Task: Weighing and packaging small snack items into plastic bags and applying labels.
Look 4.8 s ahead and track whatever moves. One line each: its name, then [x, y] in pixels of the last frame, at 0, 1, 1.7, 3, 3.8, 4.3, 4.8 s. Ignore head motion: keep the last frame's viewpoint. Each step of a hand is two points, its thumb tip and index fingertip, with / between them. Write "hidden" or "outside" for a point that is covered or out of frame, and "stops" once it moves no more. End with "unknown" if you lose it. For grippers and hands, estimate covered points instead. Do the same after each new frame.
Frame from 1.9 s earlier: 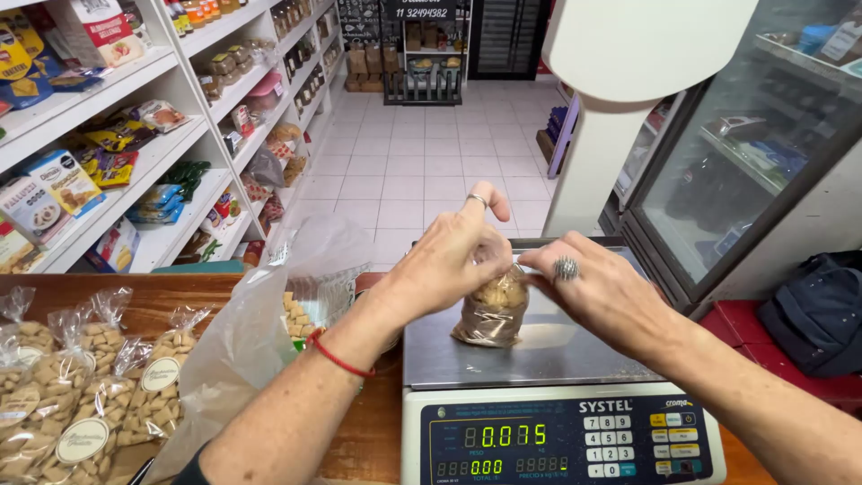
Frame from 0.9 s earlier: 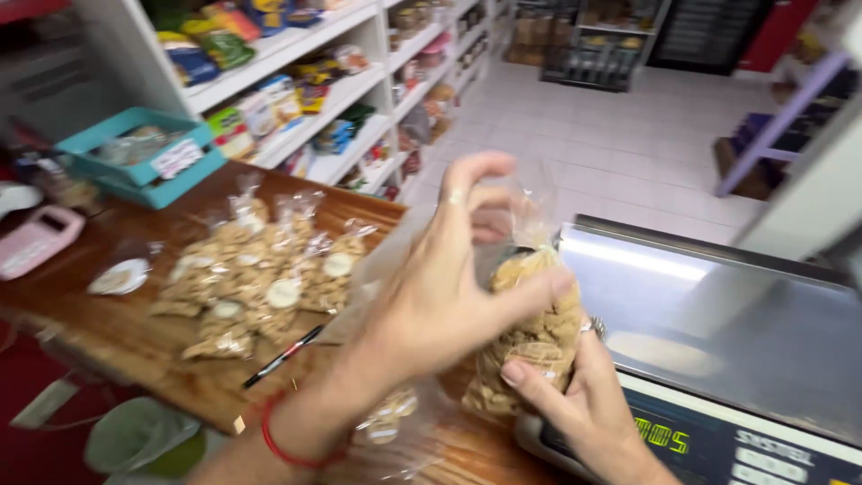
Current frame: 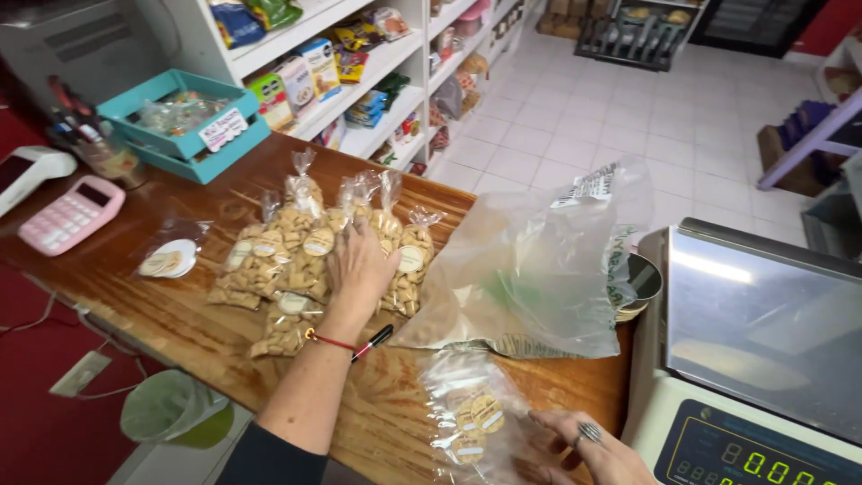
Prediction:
tied clear bag of snacks: [381, 236] [377, 265] stops
black and red marker: [366, 346] [366, 346] [395, 395] [616, 457] [558, 438] stops
open clear bag with round label: [471, 415] [471, 415] [471, 415] [493, 446] stops
left hand: [395, 252]/[362, 225] [483, 479]/[469, 416] [369, 415]/[361, 409] [496, 454]/[487, 410] [505, 466]/[495, 399] stops
right hand: [540, 471]/[535, 418] [417, 389]/[391, 353] [409, 401]/[404, 384] [588, 431]/[552, 425] [519, 444]/[518, 428] stops

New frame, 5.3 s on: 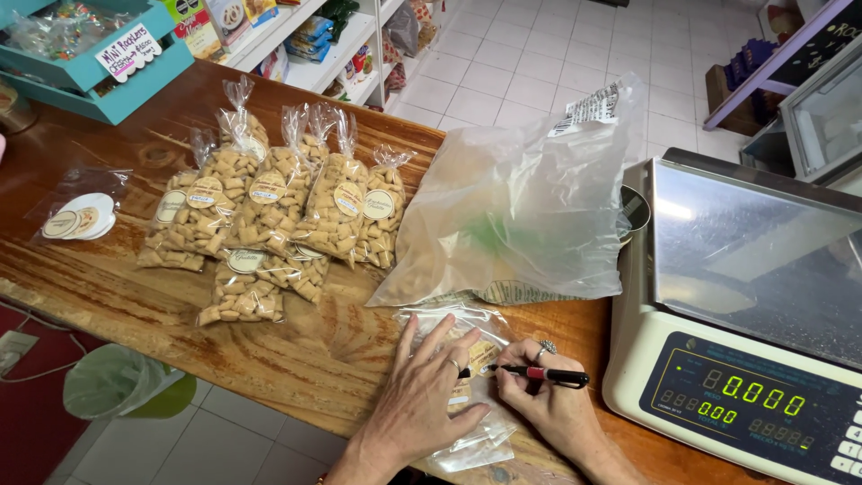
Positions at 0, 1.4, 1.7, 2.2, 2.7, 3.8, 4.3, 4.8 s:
black and red marker: [537, 373] [543, 372] [544, 371] [547, 370] [550, 369] [574, 369] [544, 375] [364, 339]
left hand: [483, 409]/[473, 338] [483, 411]/[472, 340] [483, 411]/[473, 339] [483, 410]/[472, 341] [483, 409]/[471, 341] [478, 373]/[471, 347] [495, 398]/[467, 401] [358, 375]/[339, 395]
right hand: [499, 380]/[501, 365] [504, 376]/[505, 362] [505, 377]/[506, 364] [506, 375]/[509, 361] [509, 373]/[511, 360] [525, 368]/[521, 367] [504, 390]/[504, 392] [476, 390]/[489, 346]

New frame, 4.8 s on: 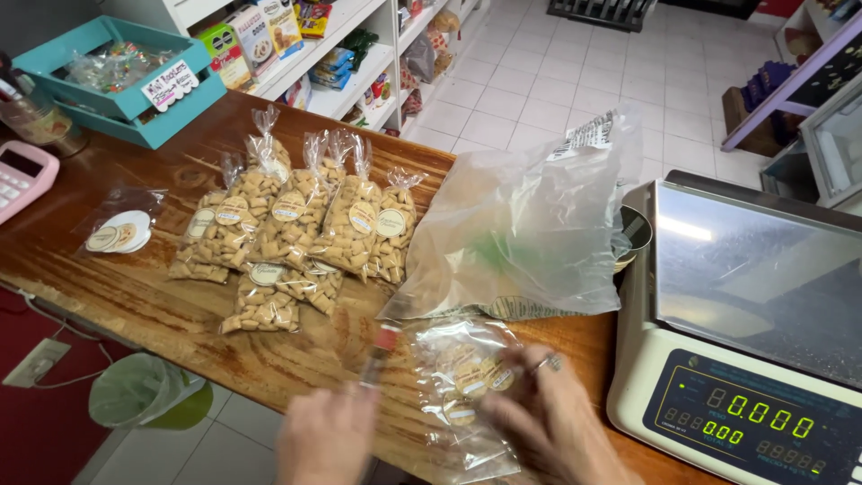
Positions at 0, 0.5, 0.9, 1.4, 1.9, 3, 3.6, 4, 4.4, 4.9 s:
black and red marker: [379, 354] [355, 324] [352, 330] stops
open clear bag with round label: [482, 397] [503, 405] outside outside outside outside outside [761, 416] [643, 419] [667, 382]
large translucent bulk snack bag: [519, 234] [519, 234] [519, 234] [519, 234] [519, 234] [519, 234] [519, 234] [517, 254] [520, 256] [522, 249]
green plastic scoop: [496, 251] [496, 251] [496, 251] [496, 251] [496, 251] [496, 251] [496, 251] [496, 251] [477, 292] [456, 287]
left hand: [373, 389]/[354, 409] [357, 357]/[333, 385] outside/[624, 419] [711, 462]/[706, 453] [837, 380]/[809, 408] [828, 433]/[840, 426] outside [589, 381]/[579, 366] [489, 378]/[509, 368] [514, 367]/[531, 354]
right hand: [486, 404]/[498, 362] [539, 372]/[542, 365] [675, 448]/[662, 454] outside outside outside outside/[850, 413] [653, 261]/[632, 244] [532, 310]/[535, 293] [528, 258]/[515, 240]

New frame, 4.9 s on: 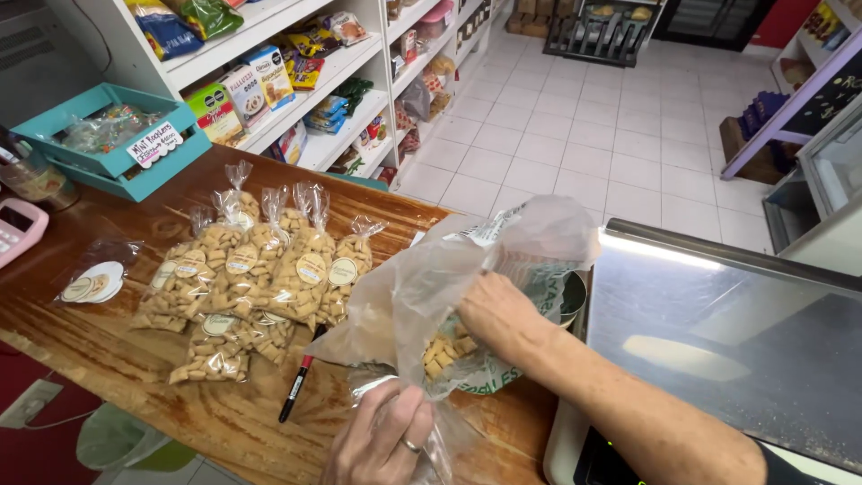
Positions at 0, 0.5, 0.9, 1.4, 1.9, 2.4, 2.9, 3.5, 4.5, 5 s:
open clear bag with round label: [434, 445] [419, 441] [410, 462] [278, 377] [278, 377] [278, 377] [352, 405] [367, 444] outside [847, 398]
large translucent bulk snack bag: [451, 296] [450, 302] [440, 312] [453, 310] [434, 273] [402, 277] [402, 287] stops
green plastic scoop: [417, 328] [385, 322] [387, 350] [474, 268] [384, 269] [424, 306] [442, 304] [458, 320] outside outside
left hand: [418, 415]/[430, 404] [420, 416]/[429, 410] [427, 430]/[434, 426] [362, 414]/[353, 422] [332, 330]/[328, 321] [288, 299]/[285, 296] [381, 391]/[370, 403] [369, 431]/[354, 427] outside outside
right hand: [455, 306]/[443, 288] [430, 318]/[419, 301] [432, 327]/[427, 326] [504, 299]/[494, 287] [404, 264]/[399, 265] [443, 305]/[432, 306] [456, 333]/[456, 319] [492, 343]/[480, 331] outside outside

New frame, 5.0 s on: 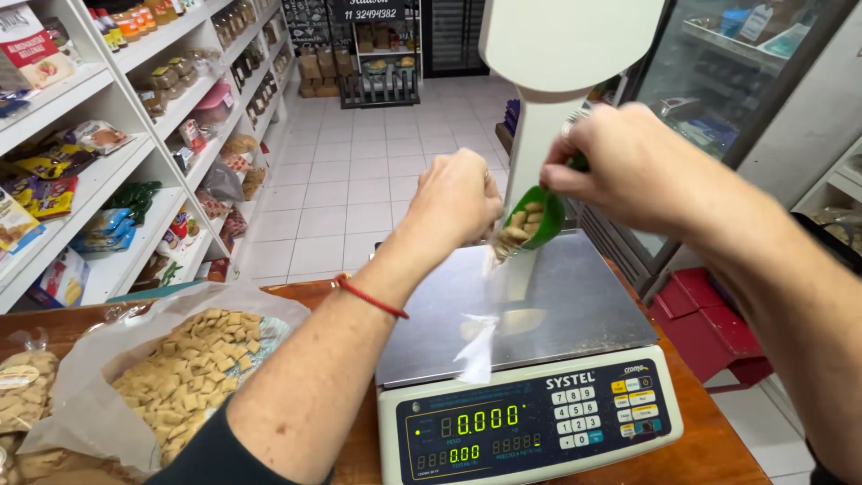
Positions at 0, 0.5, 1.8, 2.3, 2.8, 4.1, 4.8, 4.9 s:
open clear bag with round label: [488, 310] [476, 269] [516, 287] stops
large translucent bulk snack bag: [175, 377] [175, 377] [175, 377] [175, 377] [162, 406] [193, 385] stops
green plastic scoop: [536, 216] [526, 168] [254, 358] [221, 351] [183, 376] [166, 410] [202, 412] [216, 407]
left hand: [486, 208]/[489, 215] [485, 149]/[489, 162] [281, 429]/[283, 377] outside [24, 463]/[18, 457] [62, 469]/[114, 453] outside outside
right hand: [550, 179]/[554, 173] [525, 120]/[534, 105] [315, 371]/[294, 348] [255, 377]/[240, 350] [228, 395]/[210, 375] [200, 429]/[195, 416] [256, 409]/[242, 404] [281, 407]/[265, 400]

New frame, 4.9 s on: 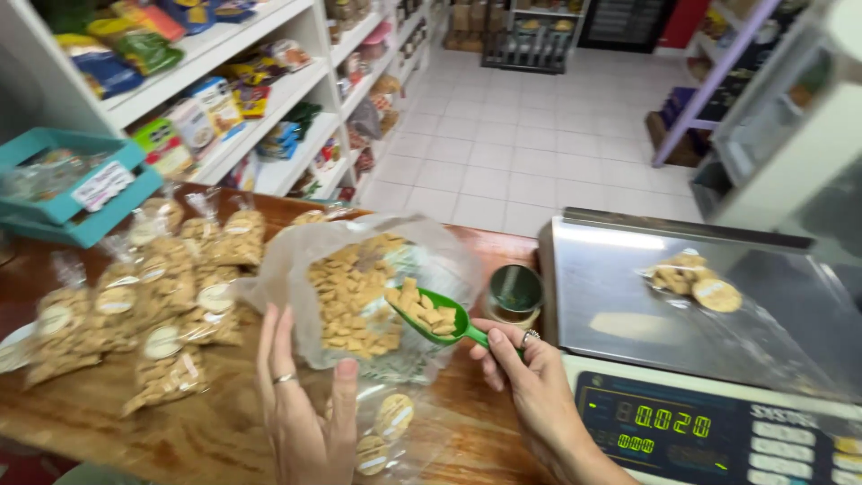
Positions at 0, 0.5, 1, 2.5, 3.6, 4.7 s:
open clear bag with round label: [717, 296] [717, 296] [707, 303] [741, 309] [686, 284] [686, 284]
green plastic scoop: [434, 317] [795, 450] outside outside [822, 328] [377, 303]
left hand: [350, 364]/[287, 316] [698, 376]/[716, 313] outside outside [498, 271]/[472, 214] [333, 385]/[317, 342]
right hand: [494, 335]/[472, 324] outside outside outside outside [445, 322]/[406, 303]

